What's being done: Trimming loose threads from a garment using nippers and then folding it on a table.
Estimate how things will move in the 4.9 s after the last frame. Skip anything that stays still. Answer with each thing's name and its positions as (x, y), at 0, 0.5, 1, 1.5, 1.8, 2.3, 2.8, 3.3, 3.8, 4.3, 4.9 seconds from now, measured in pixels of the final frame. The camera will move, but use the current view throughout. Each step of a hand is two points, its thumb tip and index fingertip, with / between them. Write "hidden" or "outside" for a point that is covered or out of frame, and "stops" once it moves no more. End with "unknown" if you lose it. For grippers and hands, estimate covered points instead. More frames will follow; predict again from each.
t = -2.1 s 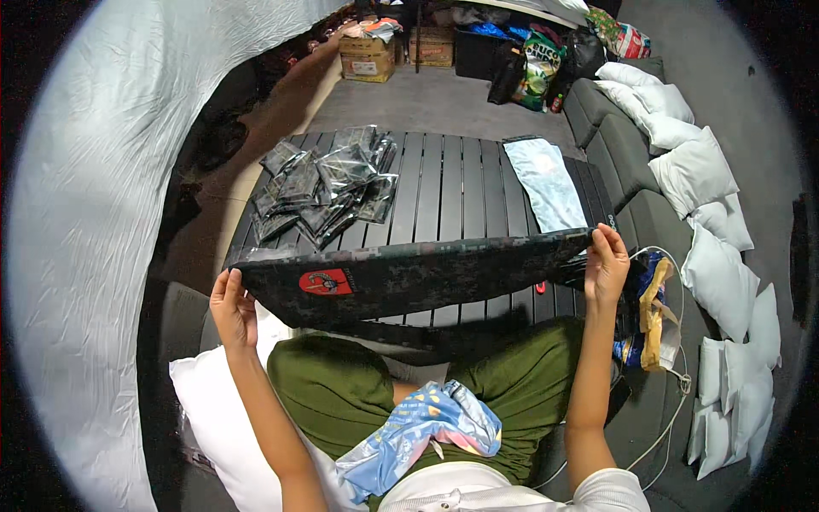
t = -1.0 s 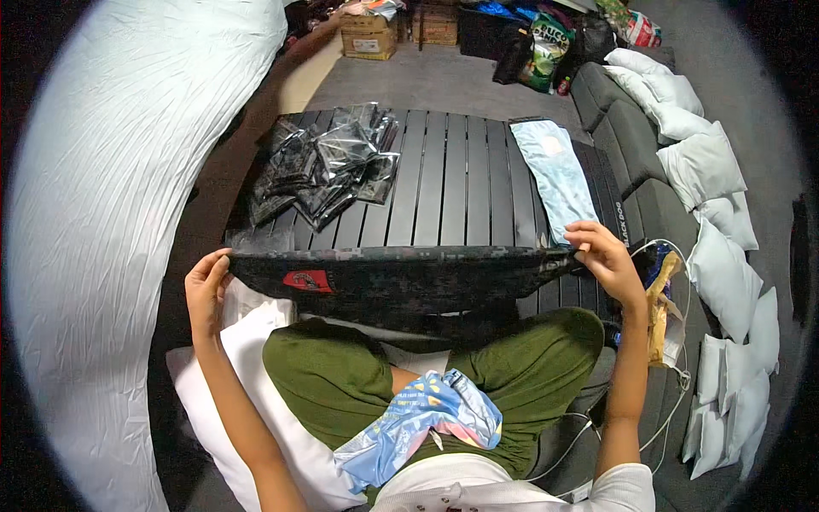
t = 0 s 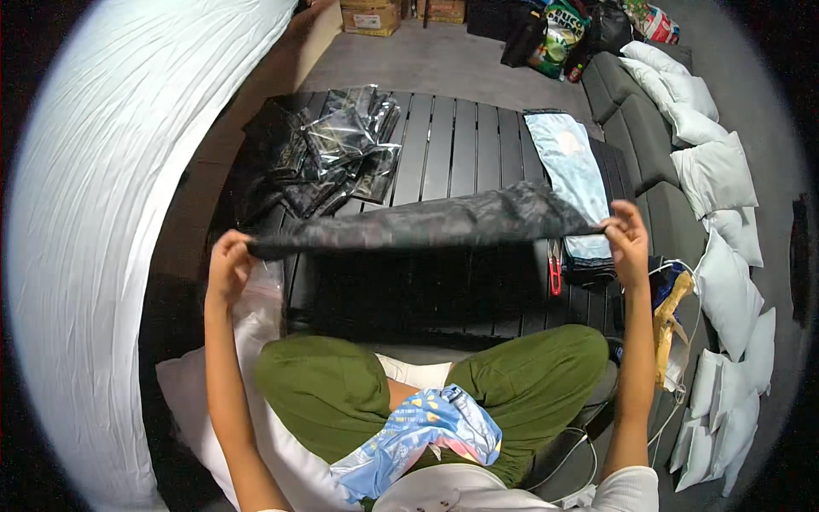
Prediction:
camouflage arm sleeves with red patch: (429, 223) (422, 265) (418, 209) (432, 233) (432, 275) (431, 251) (428, 241) (428, 239) (428, 240) (428, 237) (417, 240)
left hand: (238, 242)/(242, 238) (296, 280)/(295, 285) (274, 175)/(276, 181) (282, 265)/(285, 263) (315, 316)/(317, 317) (311, 242)/(312, 246) (312, 224)/(309, 227) (344, 234)/(336, 217) (347, 254)/(333, 229) (399, 245)/(387, 225) (479, 194)/(486, 201)
right hand: (606, 229)/(610, 205) (552, 251)/(553, 248) (578, 167)/(579, 169) (591, 249)/(594, 253) (565, 288)/(568, 291) (544, 219)/(543, 221) (539, 210)/(536, 209) (508, 213)/(509, 196) (518, 224)/(526, 201) (522, 223)/(532, 223) (513, 243)/(498, 254)

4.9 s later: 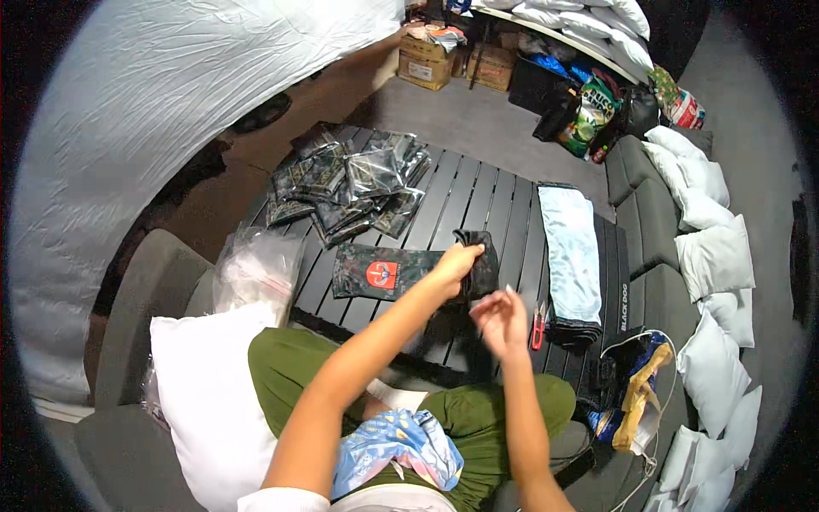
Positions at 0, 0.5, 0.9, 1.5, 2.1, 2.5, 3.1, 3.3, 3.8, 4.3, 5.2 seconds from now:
camouflage arm sleeves with red patch: (422, 273) (449, 228) (425, 279) (419, 288) (415, 285) (417, 283) (427, 286) (413, 285) (383, 280) stops
left hand: (483, 244)/(487, 251) (401, 181)/(418, 189) (335, 253)/(342, 258) (331, 260)/(316, 261) (323, 261)/(315, 257) (356, 276)/(347, 254) (413, 280)/(411, 264) (468, 270)/(478, 273) (363, 260)/(371, 266) (332, 269)/(327, 268) (412, 308)/(396, 277)
right hand: (504, 291)/(489, 298) (543, 278)/(524, 259) (526, 282)/(516, 273) (520, 275)/(529, 281) (520, 269)/(528, 262) (488, 275)/(500, 258) (520, 281)/(530, 284) (506, 274)/(514, 274) (491, 291)/(492, 280) (505, 284)/(503, 278) (437, 282)/(440, 271)

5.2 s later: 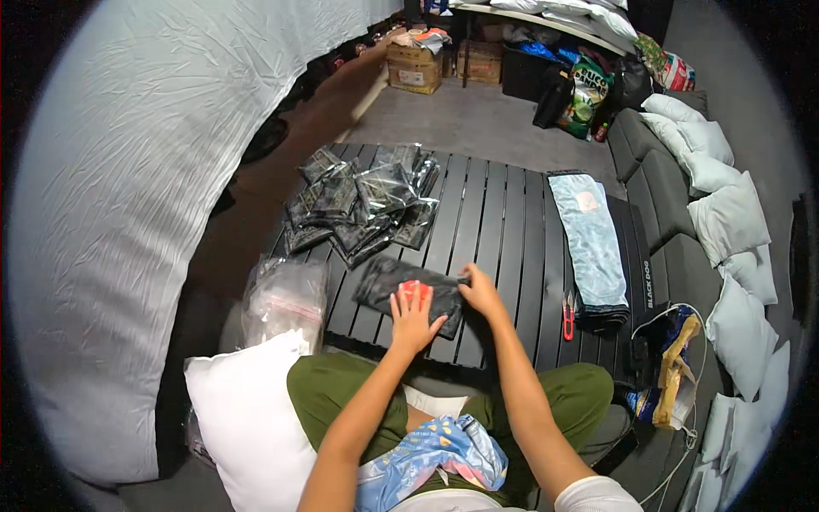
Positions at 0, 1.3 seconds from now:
camouflage arm sleeves with red patch: (409, 293) (456, 297)
left hand: (441, 314)/(422, 287) (433, 281)/(434, 290)

